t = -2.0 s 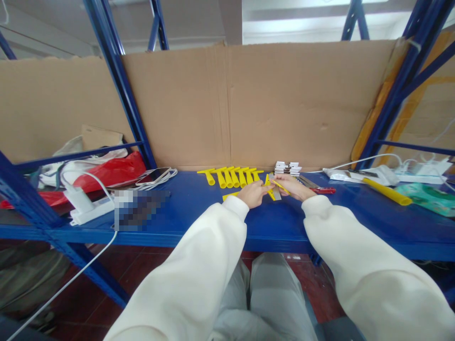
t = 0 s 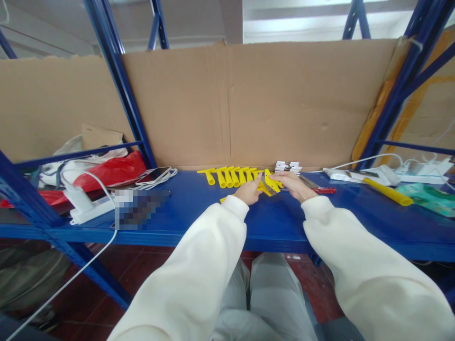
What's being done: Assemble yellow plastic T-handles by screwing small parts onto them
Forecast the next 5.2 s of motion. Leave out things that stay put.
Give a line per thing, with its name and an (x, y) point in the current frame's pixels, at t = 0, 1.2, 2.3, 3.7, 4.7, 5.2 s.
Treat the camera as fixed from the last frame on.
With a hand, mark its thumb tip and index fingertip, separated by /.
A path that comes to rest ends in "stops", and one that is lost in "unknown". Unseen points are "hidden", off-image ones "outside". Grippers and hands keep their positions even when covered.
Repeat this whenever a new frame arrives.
small yellow clamp plate: (272, 184) (269, 188) (270, 192) (274, 194) stops
left hand: (260, 191)/(263, 172) (262, 190)/(269, 179) (262, 194)/(267, 187) (266, 196)/(273, 191) stops
right hand: (263, 175)/(270, 179) (263, 181)/(272, 176) (294, 183)/(292, 183) (280, 181)/(280, 183) (270, 185)/(269, 187) (269, 181)/(268, 177)

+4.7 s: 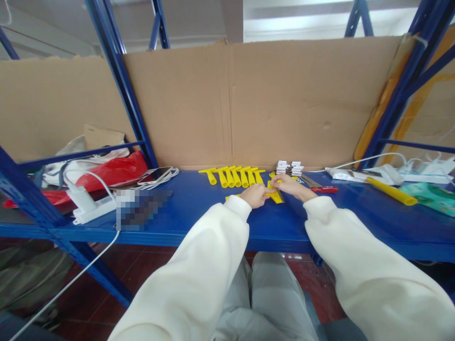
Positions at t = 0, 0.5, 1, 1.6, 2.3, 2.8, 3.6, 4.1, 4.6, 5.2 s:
small yellow clamp plate: (276, 195) (275, 193) (269, 186) stops
small yellow plastic piece: (292, 179) (292, 179) (292, 179) (292, 179) (292, 179) (293, 178) (296, 177) (289, 171) (277, 177) (284, 180)
left hand: (267, 196)/(275, 193) (266, 194)/(273, 191) (263, 188)/(268, 179) (261, 189)/(262, 177) stops
right hand: (272, 185)/(271, 186) (271, 181)/(269, 177) (264, 186)/(267, 187) (263, 188)/(268, 189) (299, 179)/(294, 175) (288, 183)/(284, 182) (298, 181)/(298, 176) (295, 171)/(291, 169) (283, 184)/(276, 183) (308, 175)/(304, 174)

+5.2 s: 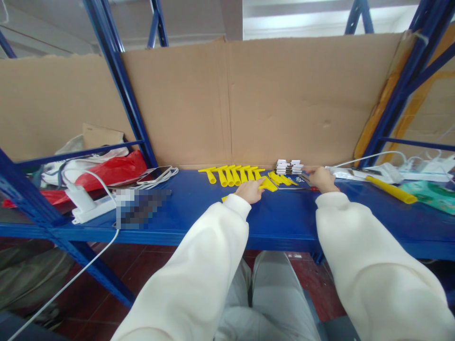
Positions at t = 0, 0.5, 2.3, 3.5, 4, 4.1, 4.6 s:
small yellow clamp plate: (269, 185) (269, 185) (269, 186) (255, 170) (256, 174) stops

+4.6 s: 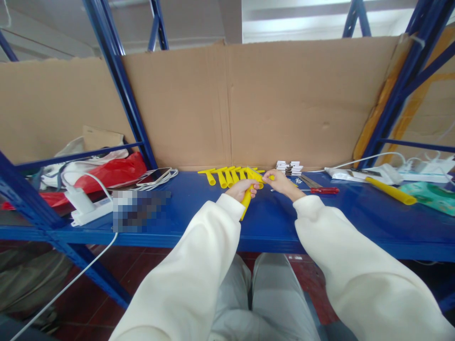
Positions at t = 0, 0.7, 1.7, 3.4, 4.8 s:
yellow plastic T-handle: (248, 194) (248, 195) (247, 194) (237, 192) (238, 192)
red-handled screwdriver: (313, 190) (313, 190) (313, 190) hidden (289, 182)
small yellow clamp plate: (255, 176) (256, 176) (255, 175) (238, 175) (240, 175)
left hand: (258, 185)/(258, 181) (260, 185)/(258, 181) (258, 184)/(259, 180) (246, 184)/(243, 178) (246, 185)/(244, 180)

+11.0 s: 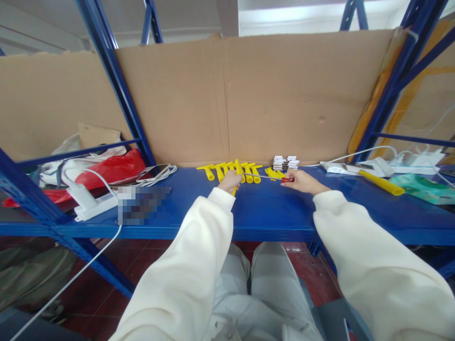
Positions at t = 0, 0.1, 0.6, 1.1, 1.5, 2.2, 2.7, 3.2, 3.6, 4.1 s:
yellow plastic T-handle: (235, 186) (235, 185) (236, 185) (236, 185) (235, 186) (235, 185) (233, 184) (242, 180) stops
red-handled screwdriver: (281, 179) (281, 179) (281, 179) (281, 177) (281, 177) (281, 178) (287, 177) (290, 183) stops
small yellow clamp plate: (237, 168) (237, 167) (238, 167) (239, 168) (238, 168) (238, 167) (233, 164) (246, 171) stops
left hand: (242, 178)/(243, 176) (242, 178)/(243, 176) (243, 177)/(244, 176) (242, 179)/(244, 177) (243, 180)/(243, 177) (245, 179)/(245, 177) (237, 173)/(238, 166) (243, 180)/(252, 169) (245, 181)/(255, 173) (244, 182)/(252, 175)
right hand: (280, 183)/(287, 181) (280, 183)/(287, 182) (279, 184)/(286, 182) (282, 181)/(286, 180) (281, 180)/(285, 181) (281, 181)/(285, 181) (287, 180)/(289, 180) (291, 183)/(292, 185) (292, 184)/(294, 185) (288, 179)/(291, 179)

